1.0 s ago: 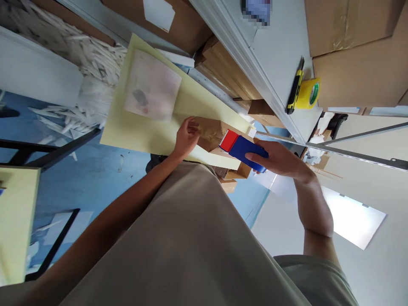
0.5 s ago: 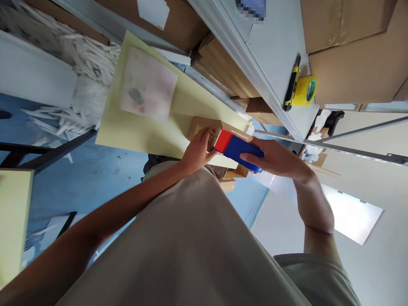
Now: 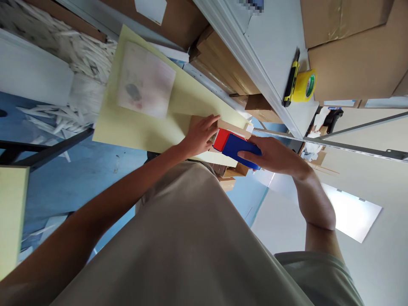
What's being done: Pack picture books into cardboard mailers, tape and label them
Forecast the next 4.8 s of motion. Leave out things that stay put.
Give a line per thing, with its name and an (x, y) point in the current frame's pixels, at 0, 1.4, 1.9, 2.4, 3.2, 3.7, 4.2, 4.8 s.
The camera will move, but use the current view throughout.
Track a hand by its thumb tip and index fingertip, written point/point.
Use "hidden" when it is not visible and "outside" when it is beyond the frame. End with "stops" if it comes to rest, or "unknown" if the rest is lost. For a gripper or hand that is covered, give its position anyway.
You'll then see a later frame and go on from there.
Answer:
brown cardboard mailer box: (217, 131) (231, 147) (231, 140) (232, 140) (231, 141) (226, 139) (264, 153) (241, 146)
blue and orange tape dispenser: (235, 147) (246, 145) (255, 145) (261, 146) (246, 142) (256, 142) (279, 111) (283, 52)
left hand: (215, 141)/(222, 131) (231, 154)/(222, 127) (225, 156)/(224, 125) (228, 157)/(227, 125) (225, 157)/(224, 125) (221, 138)/(206, 122) (268, 135)/(276, 116) (237, 129)/(231, 114)
right hand: (234, 152)/(248, 156) (250, 150)/(241, 147) unknown

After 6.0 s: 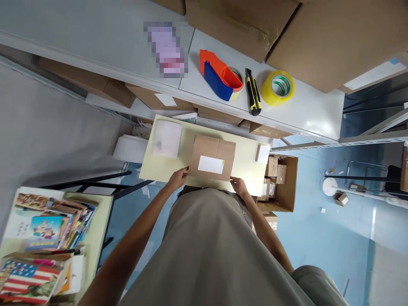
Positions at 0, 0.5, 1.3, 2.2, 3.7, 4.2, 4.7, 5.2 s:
brown cardboard mailer box: (212, 158) (212, 150) (210, 147) (211, 154) stops
picture book in white foam wrap: (167, 139) (167, 139) (167, 139) (168, 135) (164, 134) (166, 138) (167, 137) (154, 131)
left hand: (188, 174)/(192, 168) (183, 141)/(189, 147) (183, 140)/(182, 146) (172, 138)/(159, 132) (162, 135)/(159, 142) (165, 135)/(167, 140) (165, 140)/(168, 138) (157, 138)/(158, 139)
right hand: (229, 178)/(228, 177) (243, 158)/(235, 158) unknown

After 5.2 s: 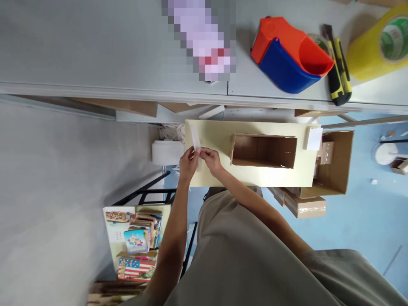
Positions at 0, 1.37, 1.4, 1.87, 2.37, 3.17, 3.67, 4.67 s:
picture book in white foam wrap: (196, 142) (284, 164) (282, 164) (267, 159) (267, 162) (276, 164) (276, 164) hidden
left hand: (199, 148)/(198, 147) (252, 147)/(255, 145) (250, 147)/(254, 146) (242, 152)/(244, 152) (241, 156)/(243, 154) (245, 166)/(233, 150) (251, 171)/(242, 152) (236, 154)/(237, 150)
right hand: (197, 148)/(197, 153) (287, 150)/(278, 145) (286, 150)/(277, 145) (274, 151)/(265, 146) (274, 153)/(265, 149) (274, 153)/(269, 150) (276, 158)/(275, 148) (278, 152)/(274, 148)

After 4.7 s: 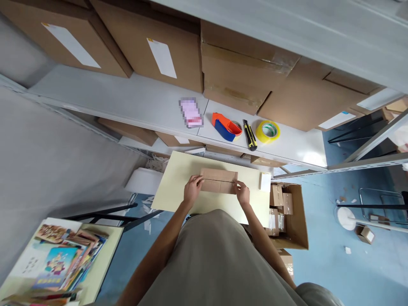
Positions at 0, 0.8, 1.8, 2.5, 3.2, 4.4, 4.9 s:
brown cardboard mailer box: (218, 181) (217, 183) (210, 179) stops
blue and orange tape dispenser: (226, 127) (226, 127) (222, 124) (216, 175) (206, 190) (200, 180) (198, 180)
left hand: (202, 180)/(204, 177) (199, 181)/(201, 180) (215, 149)/(217, 142) (209, 186)/(211, 183) (194, 177)/(199, 181) (199, 179)/(199, 182) (200, 185)/(197, 178)
right hand: (234, 184)/(232, 181) (233, 186)/(233, 185) (222, 136)/(225, 132) (211, 182)/(216, 182) (207, 198)/(214, 194) (198, 183)/(212, 184) (196, 184)/(211, 185)

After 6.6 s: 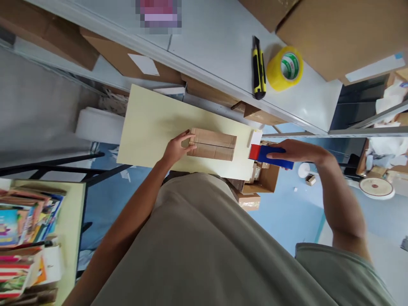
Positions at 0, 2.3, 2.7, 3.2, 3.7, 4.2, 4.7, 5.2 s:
brown cardboard mailer box: (212, 144) (212, 144) (201, 130) (178, 134) (175, 133) (176, 129) stops
blue and orange tape dispenser: (270, 156) (238, 142) (235, 144) (208, 146) (205, 147) (213, 161) (219, 173) (219, 178)
left hand: (196, 146)/(196, 136) (195, 142)/(191, 147) (180, 140)/(178, 132) (157, 149)/(156, 140) (153, 147)/(152, 139) (182, 166)/(182, 162) (211, 176)/(210, 168) (212, 186)/(212, 182)
right hand: (262, 155)/(272, 161) (237, 140)/(237, 148) (234, 145)/(229, 150) (206, 145)/(206, 153) (202, 145)/(201, 152) (212, 163)/(213, 166) (218, 179)/(221, 171) (220, 187)/(220, 175)

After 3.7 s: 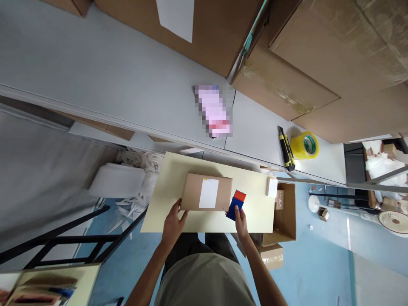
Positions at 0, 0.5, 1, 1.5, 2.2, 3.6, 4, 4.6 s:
brown cardboard mailer box: (207, 193) (208, 189) (208, 189) (208, 189) (208, 189) (208, 189) (208, 184) (219, 200)
blue and orange tape dispenser: (236, 205) (242, 217) (247, 228) (250, 236) (249, 244) (242, 200) (244, 203) (227, 223)
left hand: (186, 210)/(183, 199) (213, 228)/(211, 221) (246, 239)/(243, 228) (251, 254)/(248, 246) (244, 251)/(240, 246) (208, 201)/(197, 198) (229, 187)/(225, 181) (213, 213)/(202, 204)
right hand: (236, 205)/(231, 209) (243, 221)/(241, 221) (248, 237)/(248, 225) (253, 248)/(249, 231) (255, 255)/(252, 240) (243, 207)/(245, 199) (244, 210)/(247, 205) (230, 231)/(228, 222)

